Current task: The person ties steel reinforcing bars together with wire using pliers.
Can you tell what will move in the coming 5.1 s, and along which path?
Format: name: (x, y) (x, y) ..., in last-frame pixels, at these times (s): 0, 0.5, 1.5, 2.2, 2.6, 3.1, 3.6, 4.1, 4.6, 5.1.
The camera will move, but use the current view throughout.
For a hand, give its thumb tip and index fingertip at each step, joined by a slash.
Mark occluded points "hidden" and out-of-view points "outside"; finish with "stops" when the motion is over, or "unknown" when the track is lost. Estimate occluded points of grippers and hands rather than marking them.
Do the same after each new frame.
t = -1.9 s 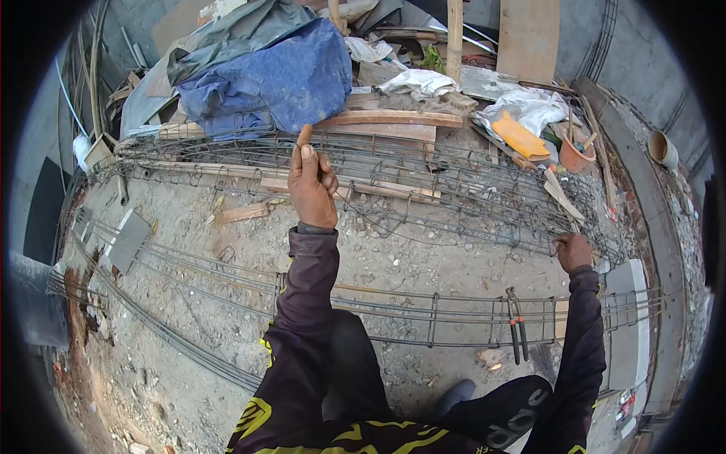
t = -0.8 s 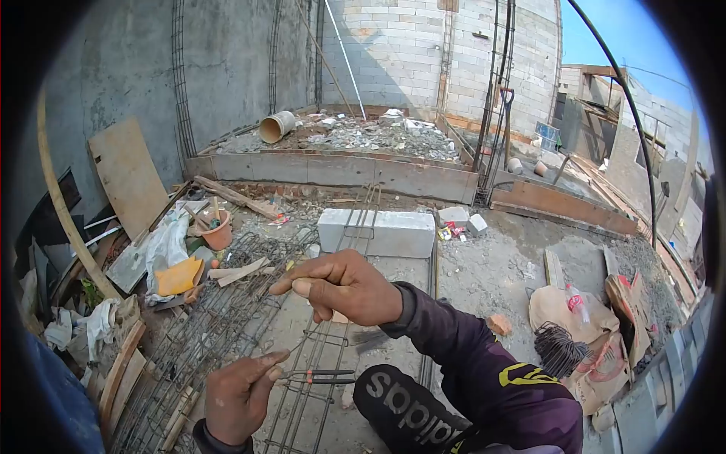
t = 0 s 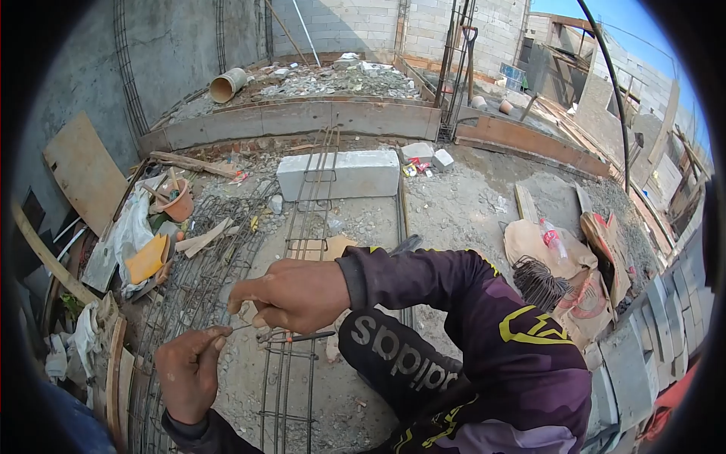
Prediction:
thin dark tie wire: (245, 326) (233, 336) (208, 337) (199, 355) (202, 354) (242, 265) (239, 331) (218, 375) (254, 269) (256, 339)
left hand: (222, 343)/(225, 332) (224, 348)/(226, 338) (173, 361)/(174, 352) (172, 375)/(172, 368) (176, 369)/(177, 363) (236, 330)/(236, 314) (219, 366)/(221, 349) (201, 389)/(201, 377) (247, 355)/(241, 316) (209, 381)/(211, 363)
right hand: (264, 324)/(242, 309) (240, 354)/(245, 328) (236, 335)/(221, 321) (215, 361)/(219, 354) (219, 357)/(217, 357) (256, 227)/(233, 241) (228, 315)/(225, 308) (228, 382)/(235, 378) (269, 215)/(243, 232) (242, 313)/(252, 303)

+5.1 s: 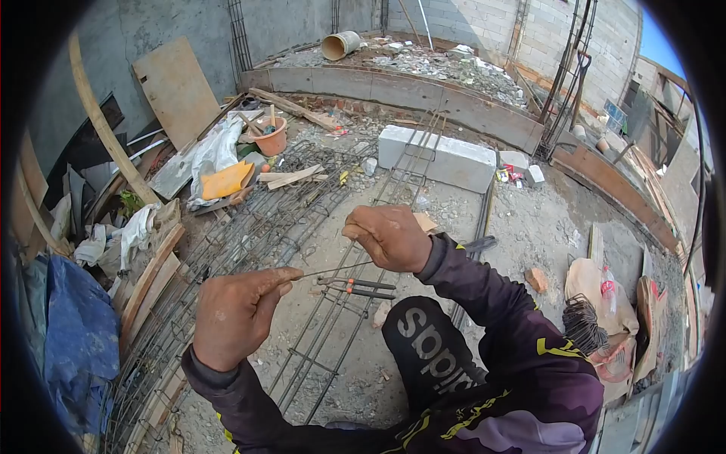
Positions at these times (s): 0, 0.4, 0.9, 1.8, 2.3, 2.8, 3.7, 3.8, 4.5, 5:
thin dark tie wire: (349, 264) (339, 288) (365, 236) (335, 295) (459, 181) (353, 271) (433, 210) (433, 201) (326, 264) (316, 249)
left hand: (283, 291)/(294, 274) (296, 294)/(305, 284) (312, 275)/(323, 257) (308, 294)/(311, 290) (371, 281)/(382, 263) (318, 277)/(320, 271) (390, 270)/(398, 243) (387, 267)/(395, 249) (293, 275)/(289, 269) (266, 251)/(263, 242)
right hand: (344, 237)/(355, 231) (358, 314)/(362, 303) (397, 218)/(382, 237) (343, 304)/(350, 291) (486, 149)/(464, 156) (361, 281)/(370, 262) (462, 167)/(438, 178) (470, 161)/(443, 177) (318, 243)/(327, 239) (319, 200)/(320, 217)

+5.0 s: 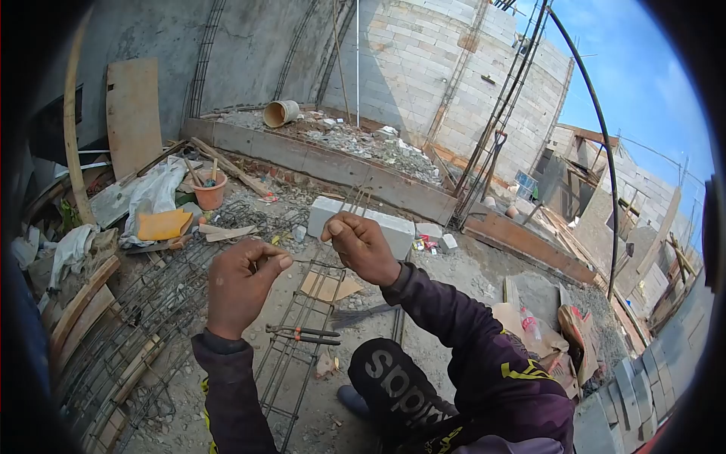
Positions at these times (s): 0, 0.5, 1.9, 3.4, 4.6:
thin dark tie wire: (327, 262) (325, 267) (290, 333) outside outside
left hand: (287, 260)/(279, 255) (306, 232)/(309, 208) (236, 270)/(251, 267) outside outside
right hand: (333, 225)/(326, 241) (340, 231)/(328, 246) (269, 327)/(263, 327) outside outside

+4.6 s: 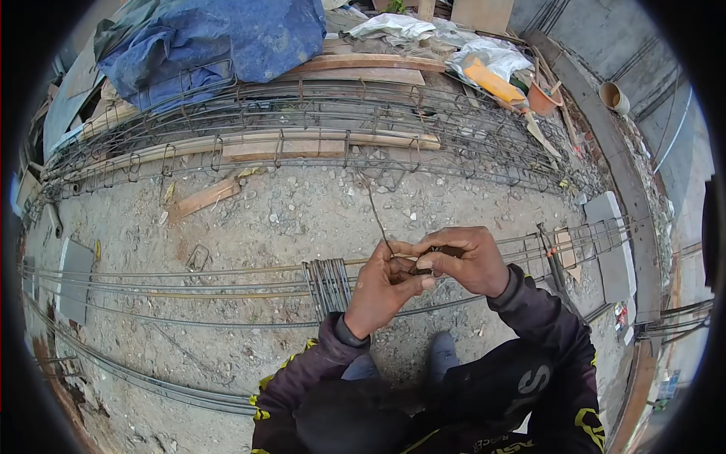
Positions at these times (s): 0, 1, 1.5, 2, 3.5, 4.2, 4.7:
thin dark tie wire: (406, 257) (483, 288) (475, 306) (377, 351) (430, 332) (436, 331) (438, 331)
rectangular steel stirrup: hidden hidden hidden (358, 292) (420, 282) (424, 282) (428, 283)
left hand: (431, 279)/(416, 251) (480, 287)/(476, 294) (413, 298)/(403, 280) (354, 305)/(342, 252) (423, 302)/(418, 244) stops
right hand: (425, 263)/(420, 253) (501, 307)/(497, 290) (483, 298)/(470, 296) (372, 342)/(363, 321) (426, 315)/(414, 306) (430, 314)/(416, 308) (433, 315)/(421, 306)

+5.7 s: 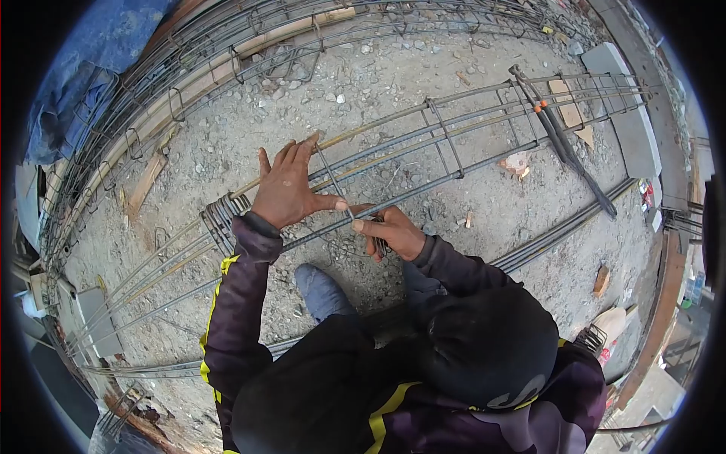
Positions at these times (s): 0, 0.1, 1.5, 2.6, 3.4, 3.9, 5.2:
thin dark tie wire: (379, 244) (379, 243) (377, 274) (355, 238) (361, 237) (363, 235) (396, 269)
left hand: (347, 212)/(314, 136) (345, 212)/(313, 136) (375, 268)/(382, 260) (359, 231)/(335, 215) (358, 223)/(336, 215) (357, 222)/(335, 212) (354, 234)/(347, 226)
right hand: (357, 224)/(349, 220) (357, 224)/(349, 219) (376, 292)/(363, 274) (357, 245)/(347, 242) (359, 240)/(350, 233) (358, 238)/(350, 235) (370, 248)/(351, 221)

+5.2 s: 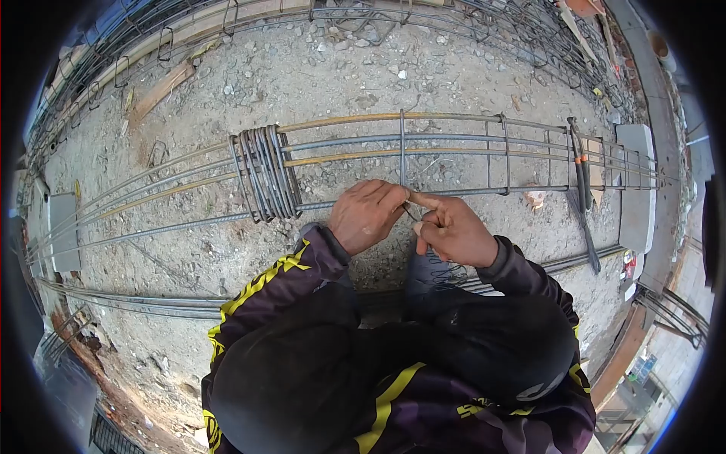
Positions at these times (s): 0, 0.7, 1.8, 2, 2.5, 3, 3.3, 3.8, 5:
thin dark tie wire: (437, 255) (419, 186) (451, 178) (455, 174) (434, 184) (423, 187) (419, 184) (409, 194) (401, 237)
left hand: (402, 209)/(401, 199) (405, 201)/(396, 193) (405, 201)/(406, 186) (407, 201)/(407, 186) (412, 202)/(406, 187) (409, 204)/(404, 190) (410, 204)/(405, 187) (408, 201)/(411, 177) (393, 210)/(415, 181)
right hand: (421, 228)/(404, 195) (440, 186)/(429, 180) (473, 212)/(476, 192) (471, 211)/(482, 190) (441, 196)/(433, 173) (437, 186)/(422, 183) (419, 182)/(406, 179) (399, 183)/(404, 188) (389, 215)/(407, 197)

